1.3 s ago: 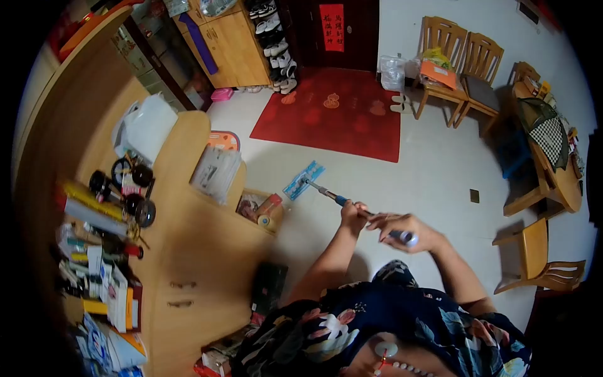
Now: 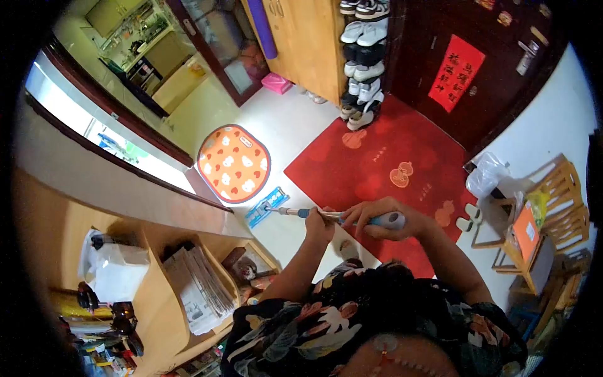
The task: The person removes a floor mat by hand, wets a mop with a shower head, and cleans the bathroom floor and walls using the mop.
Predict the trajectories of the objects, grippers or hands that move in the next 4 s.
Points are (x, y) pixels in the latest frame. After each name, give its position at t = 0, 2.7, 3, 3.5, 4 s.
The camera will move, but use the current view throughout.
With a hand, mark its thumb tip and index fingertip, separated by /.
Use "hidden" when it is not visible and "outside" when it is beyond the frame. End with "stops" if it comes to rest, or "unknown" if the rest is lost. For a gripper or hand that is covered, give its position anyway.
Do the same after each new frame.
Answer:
blue flat mop with metal handle: (297, 213) (215, 185) (185, 164) (178, 157) (183, 136)
orange patterned floor mat: (233, 164) (198, 141) (177, 126) (190, 112) (242, 68)
left hand: (315, 209)/(323, 209) (174, 195)/(180, 195) (165, 175)/(171, 178) (163, 167)/(166, 168) (171, 137)/(172, 140)
right hand: (368, 236)/(361, 234) (204, 135)/(205, 137) (167, 107)/(172, 108) (185, 92)/(188, 94) (269, 66)/(270, 69)

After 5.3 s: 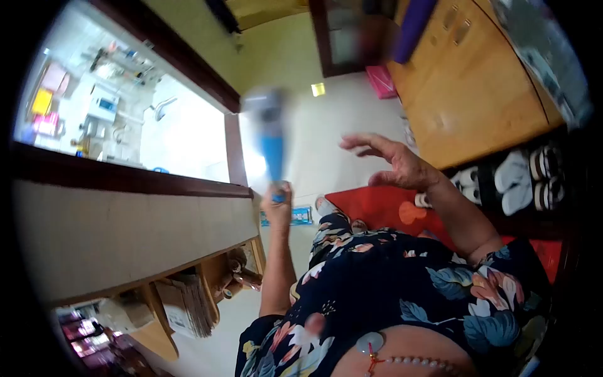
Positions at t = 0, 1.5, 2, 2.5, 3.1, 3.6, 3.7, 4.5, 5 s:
blue flat mop with metal handle: (276, 184) (139, 147) (133, 143) (113, 133) (105, 100) (107, 88) (109, 87) (106, 94) (102, 90)
left hand: (287, 185)/(285, 186) (183, 132)/(182, 139) (170, 132)/(169, 137) (143, 122)/(142, 126) (131, 90)/(129, 90) (127, 81)/(125, 79) (123, 81)/(121, 79) (130, 93)/(130, 93) (121, 84)/(121, 85)
right hand: (371, 188)/(348, 139) (92, 168)/(92, 155) (97, 159)/(95, 153) (83, 146)/(83, 142) (77, 111)/(81, 109) (76, 88)/(81, 87) (71, 83)/(75, 82) (72, 85)/(73, 89) (68, 90)/(68, 88)

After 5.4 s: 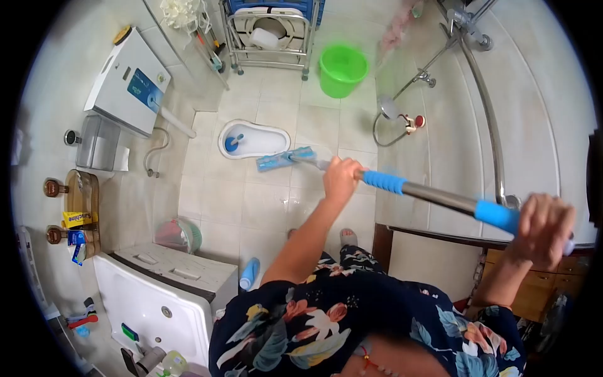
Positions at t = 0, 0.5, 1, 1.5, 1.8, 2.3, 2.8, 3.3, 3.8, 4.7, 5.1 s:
blue flat mop with metal handle: (366, 176) (396, 193) (412, 207) (415, 209) (414, 213) (414, 226) (405, 231) (384, 214) (374, 201) (360, 208) (351, 211)
left hand: (364, 167)/(361, 168) (392, 193)/(395, 190) (406, 202)/(406, 201) (411, 207)/(408, 204) (408, 211)/(405, 206) (409, 226)/(407, 220) (399, 230)/(397, 224) (395, 233)/(395, 230) (388, 219)/(393, 212) (358, 192)/(357, 194) (352, 196)/(351, 197)
right hand: (549, 244)/(556, 241) (550, 278)/(551, 273) (520, 300)/(521, 295) (526, 296)/(530, 288) (519, 308)/(524, 300) (524, 323)/(528, 316) (498, 327)/(501, 323) (473, 316)/(476, 308) (471, 279)/(468, 275) (420, 247)/(418, 243) (398, 238)/(395, 236)

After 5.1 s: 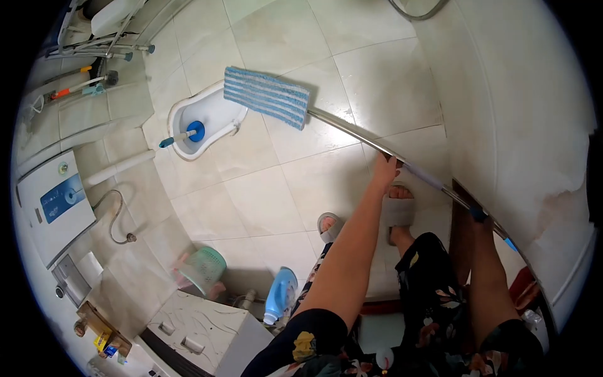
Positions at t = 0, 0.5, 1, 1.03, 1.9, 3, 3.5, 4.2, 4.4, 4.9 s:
blue flat mop with metal handle: (405, 165) (401, 153) (380, 138) stops
blue and white toilet plunger: (182, 137) (182, 137) (182, 137) (182, 137) (182, 137) (93, 156) (103, 149) stops
left hand: (395, 154)/(394, 153) (376, 156)/(372, 151) (283, 277)/(284, 270) (278, 286)/(279, 278) (183, 282)/(185, 277) (179, 272)/(181, 269) (172, 269)/(175, 265) (191, 266)/(190, 261) (188, 277)/(187, 270) (193, 287)/(196, 279)
right hand: (493, 205)/(488, 199) (476, 190)/(473, 186) (432, 269)/(432, 264) (430, 268)/(431, 263) (165, 187)/(175, 165) (57, 180)/(60, 171) (71, 175)/(73, 167) (96, 173)/(100, 166) (151, 175)/(163, 162) unknown

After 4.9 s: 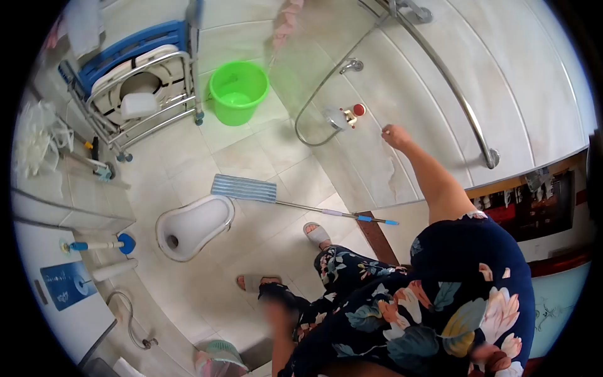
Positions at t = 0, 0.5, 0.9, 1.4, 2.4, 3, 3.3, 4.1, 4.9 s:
blue flat mop with metal handle: (311, 208) (311, 208) (311, 208) (311, 208) (311, 208) (311, 208) (311, 208) (310, 211) (305, 225)
chrome handheld shower head: (337, 118) (326, 122) (321, 127) (321, 127) (328, 116) (300, 132) (305, 166) (289, 168) (273, 181)
left hand: (281, 303)/(277, 300) (336, 273)/(327, 276) (359, 265)/(352, 267) (347, 272)/(342, 274) (340, 272)/(337, 273) (338, 269)/(336, 271) (309, 229)/(307, 230) (299, 203)/(302, 206) (292, 218)/(299, 221)
right hand: (383, 136)/(384, 132) (353, 114)/(350, 108) (366, 50)/(364, 47) (375, 13)/(374, 21) (344, 119)/(339, 110) (330, 137)/(327, 127) (321, 172)/(320, 162) (305, 177)/(303, 167) (291, 195)/(290, 184)

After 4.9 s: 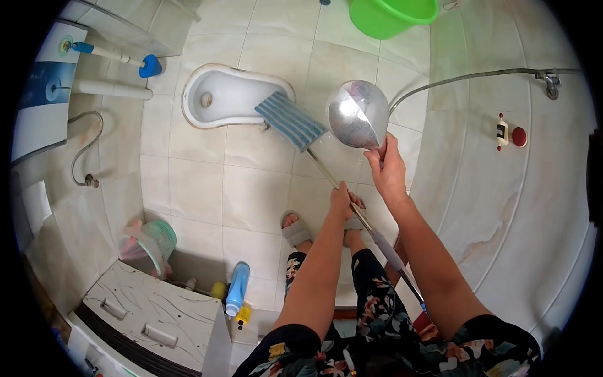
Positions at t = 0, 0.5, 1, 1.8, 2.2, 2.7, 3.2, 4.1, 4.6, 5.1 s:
blue flat mop with metal handle: (349, 201) (347, 203) (345, 206) (345, 207) (346, 207) (346, 208) (355, 207) (352, 215) (352, 215) (333, 179)
chrome handheld shower head: (361, 117) (344, 105) (341, 92) (333, 90) (328, 91) (329, 96) (352, 106) (350, 167) (357, 157) (303, 176)
left hand: (343, 181)/(348, 191) (341, 184)/(344, 194) (339, 189)/(341, 197) (339, 190)/(342, 198) (338, 189)/(340, 197) (339, 190)/(342, 198) (346, 189)/(346, 195) (340, 189)/(344, 194) (341, 190)/(344, 195) (358, 192)/(359, 189)
right hand: (370, 153)/(383, 138) (352, 143)/(363, 132) (348, 131)/(359, 121) (338, 128)/(347, 111) (330, 129)/(341, 114) (330, 134)/(340, 121) (348, 146)/(356, 129) (354, 198)/(363, 182) (354, 192)/(363, 174) (326, 198)/(327, 180)

